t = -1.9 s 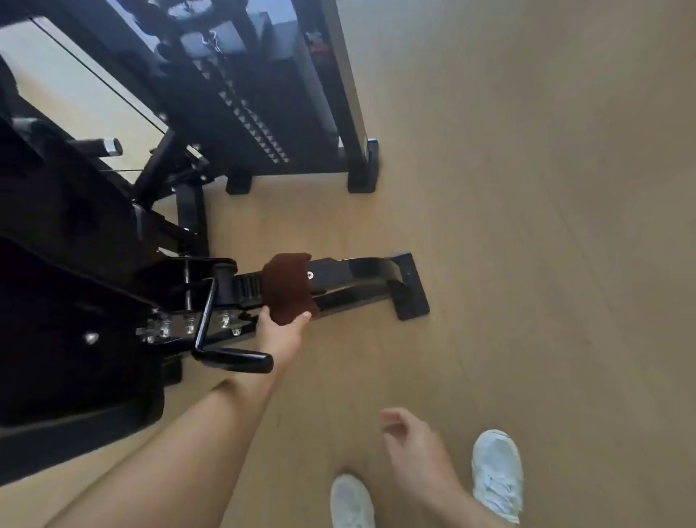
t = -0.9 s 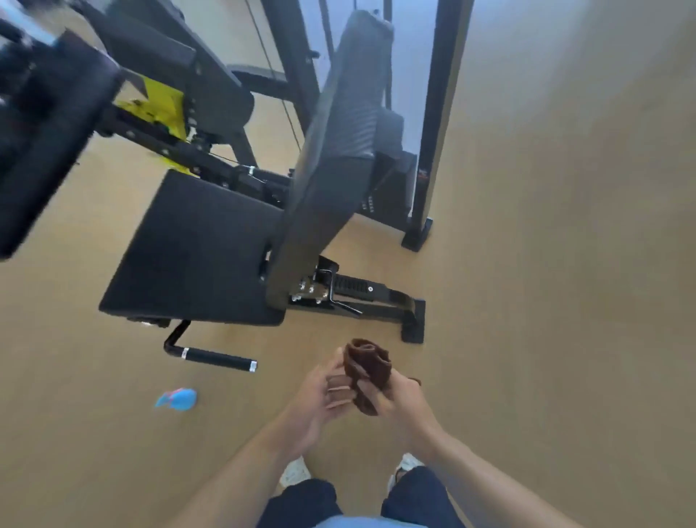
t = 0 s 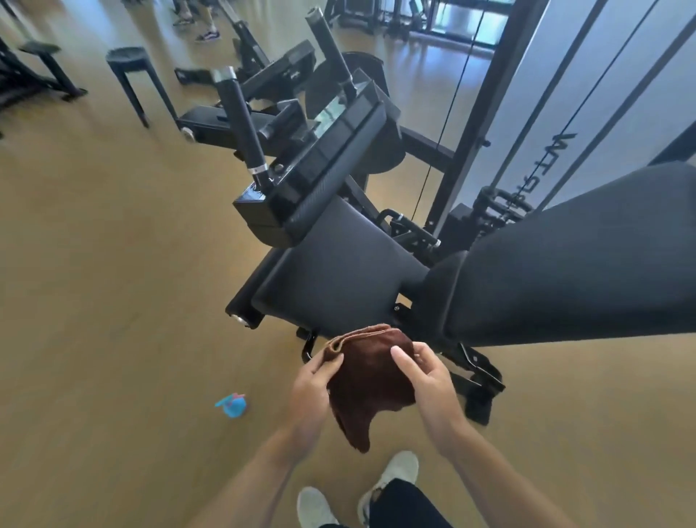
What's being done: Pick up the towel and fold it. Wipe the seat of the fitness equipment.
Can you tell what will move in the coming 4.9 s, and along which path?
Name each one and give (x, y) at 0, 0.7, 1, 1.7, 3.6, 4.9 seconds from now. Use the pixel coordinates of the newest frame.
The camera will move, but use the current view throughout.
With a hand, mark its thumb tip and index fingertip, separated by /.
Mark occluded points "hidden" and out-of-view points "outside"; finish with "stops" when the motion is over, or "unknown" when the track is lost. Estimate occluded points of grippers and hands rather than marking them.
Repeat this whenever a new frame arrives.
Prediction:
brown towel: (368, 379) (384, 317) (388, 311) (394, 277) (372, 351) (331, 263)
left hand: (339, 357)/(352, 351) (370, 299)/(378, 299) (377, 273)/(378, 283) (336, 262)/(367, 273) (362, 334)/(359, 339) (268, 269)/(270, 267)
right hand: (392, 351)/(387, 352) (389, 327)/(391, 324) (388, 300)/(393, 296) (440, 245)/(438, 252) (381, 336)/(376, 333) (312, 270)/(316, 254)

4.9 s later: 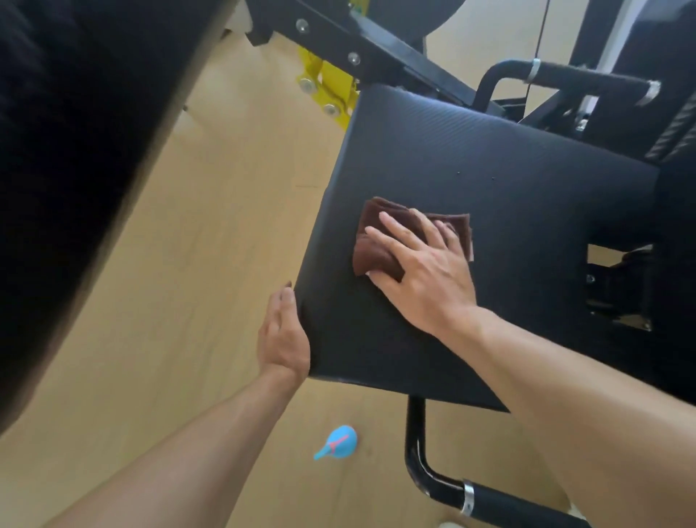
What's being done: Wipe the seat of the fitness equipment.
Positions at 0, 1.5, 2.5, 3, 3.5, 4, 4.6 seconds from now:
brown towel: (408, 237) (493, 229) (510, 306) (466, 213) (382, 187) (489, 116) (611, 155)
left hand: (283, 293)/(293, 281) (337, 299)/(349, 263) (442, 295)/(419, 252) (442, 297)/(418, 256) (439, 297)/(415, 258) stops
right hand: (369, 268)/(368, 228) (472, 247)/(486, 212) (503, 326)/(502, 293) (465, 232)/(461, 202) (378, 215)/(363, 190) (468, 125)/(477, 108) (591, 173)/(614, 146)

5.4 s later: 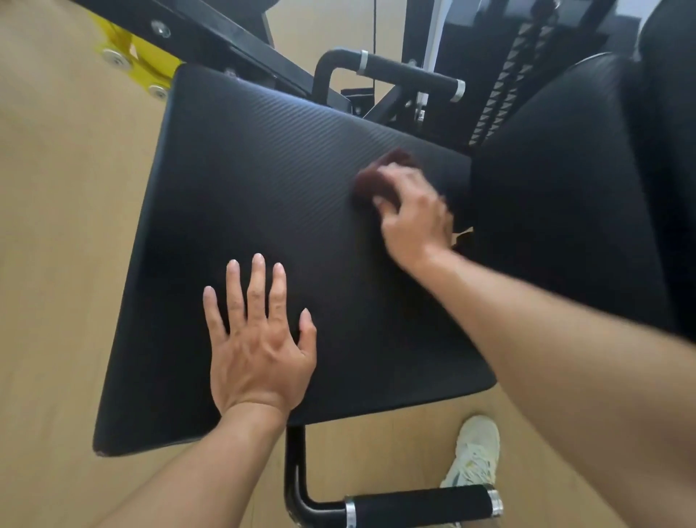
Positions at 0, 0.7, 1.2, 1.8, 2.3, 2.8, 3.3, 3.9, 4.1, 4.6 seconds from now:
brown towel: (386, 181) (455, 348) (437, 276) outside outside outside (433, 449) (396, 165) (394, 173) (424, 151)
left hand: (300, 314)/(269, 269) (301, 313)/(267, 267) (301, 312)/(268, 268) (333, 395)/(311, 346) outside unknown
right hand: (379, 200)/(380, 169) (433, 360)/(456, 334) (437, 279)/(453, 260) (443, 508)/(421, 482) unknown

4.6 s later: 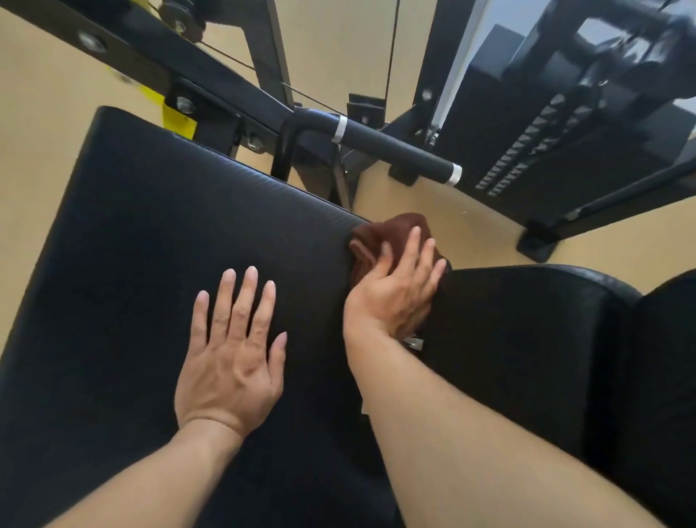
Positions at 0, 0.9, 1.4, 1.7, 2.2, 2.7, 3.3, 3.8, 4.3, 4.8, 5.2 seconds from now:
brown towel: (391, 250) (196, 318) (177, 190) (110, 310) (124, 169) (271, 343) (391, 265) (352, 251) (213, 203) (378, 245) outside
left hand: (277, 337)/(261, 282) (122, 392)/(92, 343) (155, 401)/(132, 355) (207, 402)/(164, 366) (210, 402)/(167, 361) (200, 408)/(161, 364) (205, 410)/(159, 366) (206, 409)/(160, 365) (207, 408)/(162, 365) (209, 407)/(164, 363) outside
right hand: (387, 245)/(414, 229) (157, 373)/(138, 341) (154, 200)/(168, 166) (79, 360)/(71, 335) (92, 177)/(100, 139) (249, 373)/(260, 330) (392, 259)/(417, 243) (336, 239)/(360, 214) (196, 206)/(201, 168) (376, 238)/(393, 220) outside/(79, 508)

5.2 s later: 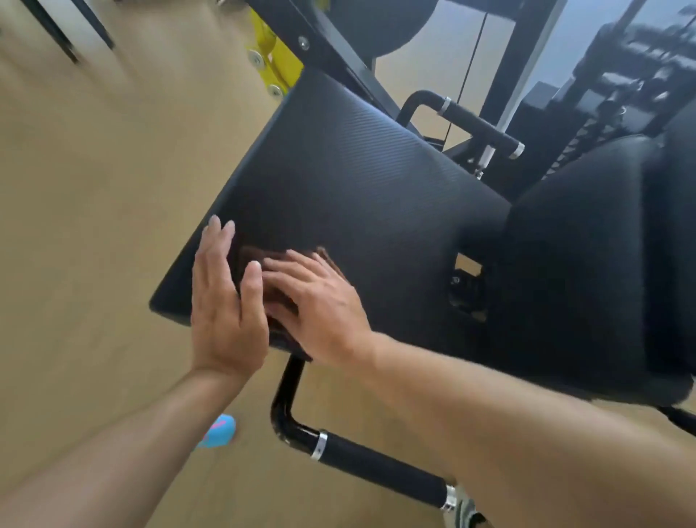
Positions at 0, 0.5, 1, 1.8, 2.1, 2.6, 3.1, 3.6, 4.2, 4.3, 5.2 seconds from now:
brown towel: (283, 292) (429, 349) (346, 345) (156, 297) (173, 280) (227, 187) (223, 170) (201, 222) (269, 124) (280, 105) (230, 156)
left hand: (248, 262)/(227, 223) (263, 366)/(235, 303) (253, 363)/(242, 298) (27, 447)/(20, 384) (81, 322)/(91, 274) (160, 219)/(185, 201) (155, 244)/(184, 230) (150, 202)/(181, 188) (208, 202)/(203, 174) (198, 199)/(199, 171) (126, 253)/(175, 241)
right hand: (266, 297)/(264, 277) (431, 330)/(444, 317) (328, 359)/(334, 309) (126, 277)/(145, 258) (150, 255)/(158, 248) (214, 155)/(226, 147) (206, 190)/(230, 145) (186, 232)/(202, 195) (266, 121)/(267, 98) (276, 102)/(278, 79) (220, 174)/(223, 160)

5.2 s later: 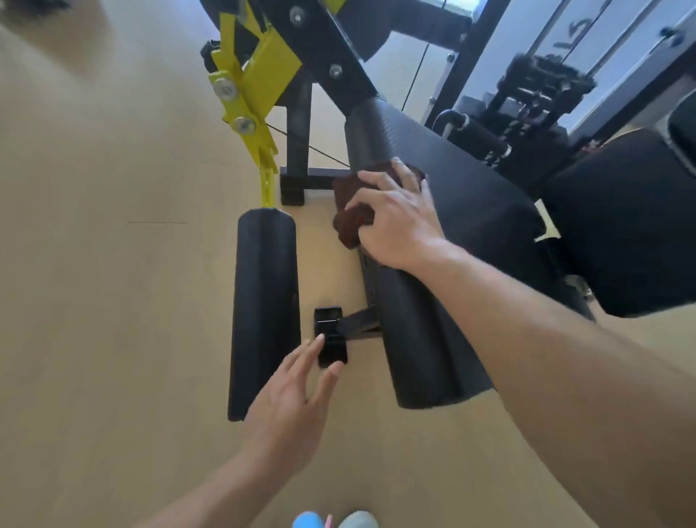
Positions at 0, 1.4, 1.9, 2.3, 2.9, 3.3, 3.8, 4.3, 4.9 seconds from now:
brown towel: (368, 204) (370, 105) (361, 164) (399, 318) (540, 312) (579, 308) (442, 225) (463, 169) (491, 164)
left hand: (342, 360)/(330, 324) (437, 264)/(382, 230) (410, 275)/(374, 253) (329, 469)/(298, 426) (606, 334)/(544, 281) (550, 316)/(514, 279) (532, 331)/(515, 305) stops
right hand: (364, 226)/(346, 210) (380, 94)/(380, 84) (359, 172)/(345, 154) (392, 341)/(375, 328) (549, 317)/(531, 290) (576, 315)/(574, 290) (448, 244)/(420, 214) (473, 173)/(459, 155) (482, 167)/(478, 155)

